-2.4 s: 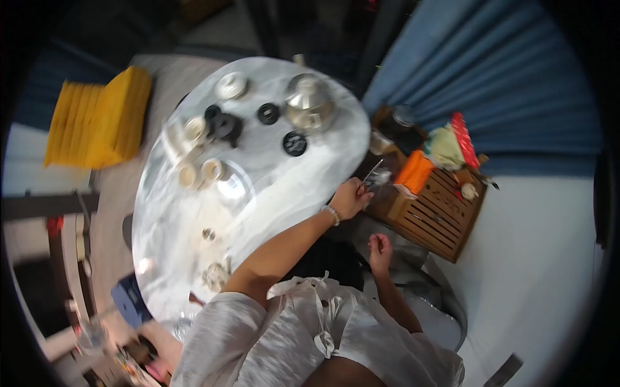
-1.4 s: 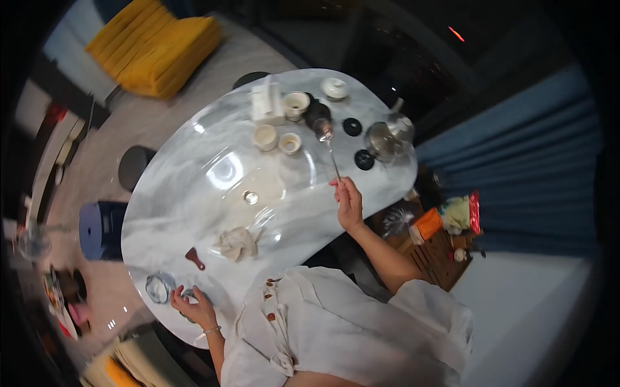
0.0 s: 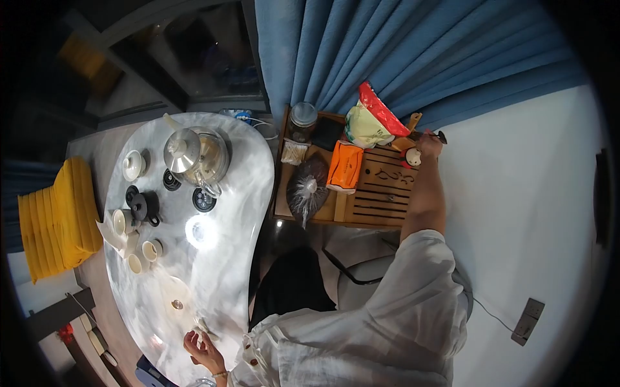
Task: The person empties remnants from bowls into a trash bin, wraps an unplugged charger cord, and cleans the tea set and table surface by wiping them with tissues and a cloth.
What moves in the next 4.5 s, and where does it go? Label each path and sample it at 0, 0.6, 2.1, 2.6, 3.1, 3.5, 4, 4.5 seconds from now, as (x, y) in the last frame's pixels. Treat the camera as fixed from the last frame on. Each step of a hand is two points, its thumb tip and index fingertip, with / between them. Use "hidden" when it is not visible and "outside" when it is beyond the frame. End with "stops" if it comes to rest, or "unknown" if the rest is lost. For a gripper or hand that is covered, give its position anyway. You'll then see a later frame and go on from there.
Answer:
off-white wiping cloth: (201, 326) (201, 326) (170, 305) (147, 331) (169, 338) (144, 283) (159, 335) (214, 351)
blue glass ashtray: outside outside outside outside outside (187, 385) stops
left hand: (203, 334)/(192, 332) (210, 343)/(201, 341) outside outside outside (189, 385)/outside (200, 363)/(190, 365) outside
right hand: (424, 132)/(424, 131) (415, 153)/(414, 152) (143, 315)/(139, 312) (149, 354)/(140, 352) (162, 353)/(154, 355) (137, 304)/(127, 292) (159, 352)/(146, 349) (219, 367)/(213, 375)

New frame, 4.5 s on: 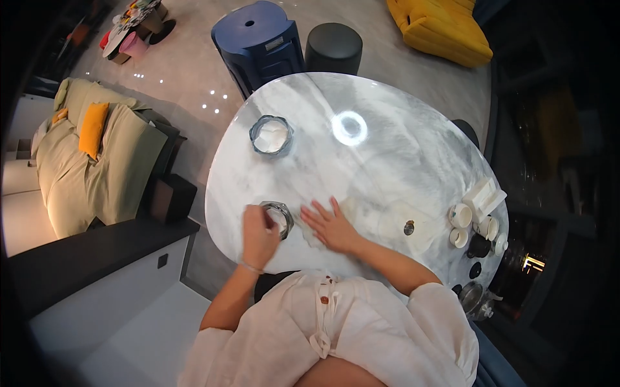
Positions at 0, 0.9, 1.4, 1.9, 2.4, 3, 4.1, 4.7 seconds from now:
off-white wiping cloth: (326, 221) (324, 123) (422, 119) (296, 234) (223, 207) (333, 270) (387, 237) (416, 247)
dark gray glass ashtray: (275, 221) (246, 217) (247, 180) (263, 176) stops
dark red scraper: hidden hidden hidden (204, 195) (193, 277) (251, 220) (278, 212) (278, 212)
left hand: (274, 224)/(268, 219) (230, 220)/(224, 213) (232, 180)/(225, 178) (219, 193)/(209, 196) (198, 269)/(196, 276) (257, 226)/(247, 221) (268, 246)/(260, 240) (283, 242)/(278, 236)
right hand: (316, 235)/(303, 216) (312, 134)/(316, 108) (411, 117)/(427, 108) (280, 247)/(273, 223) (212, 219)/(200, 207) (327, 288)/(309, 279) (396, 236)/(398, 224) (418, 246)/(419, 246)

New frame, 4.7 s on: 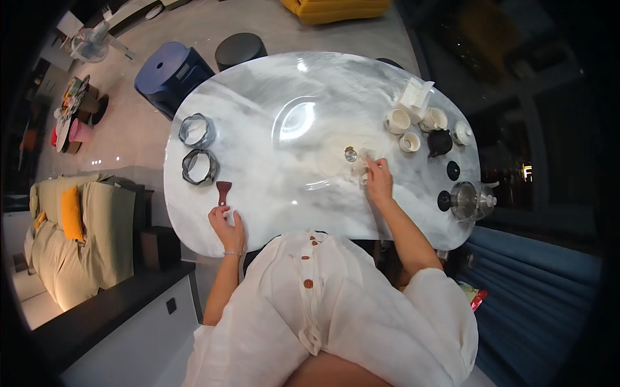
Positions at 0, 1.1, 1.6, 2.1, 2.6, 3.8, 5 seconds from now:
off-white wiping cloth: (364, 166) (378, 145) (389, 176) (407, 165) (354, 182) (388, 202) (292, 189)
left hand: (235, 213)/(229, 209) (244, 211)/(239, 209) (245, 210)/(239, 209) (245, 209)/(241, 210) (250, 205)/(245, 205) (273, 168)/(267, 161) (215, 234)/(211, 234)
right hand: (362, 163)/(367, 164) (375, 151)/(380, 133) (399, 180)/(388, 178) (406, 169)/(403, 162) (361, 187)/(355, 176) (389, 202)/(393, 185) (309, 187)/(292, 188)

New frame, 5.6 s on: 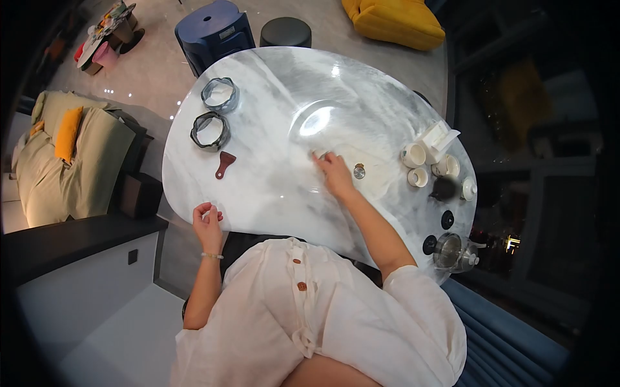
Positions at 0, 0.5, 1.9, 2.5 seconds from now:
off-white wiping cloth: (321, 161) (371, 207) (311, 168) (284, 196)
left hand: (212, 206)/(209, 205) (216, 213)/(214, 211) (196, 218)/(194, 217) (199, 268)/(197, 267)
right hand: (326, 170)/(313, 159) (377, 214)/(371, 194) (316, 164)/(312, 160) (294, 195)/(282, 201)

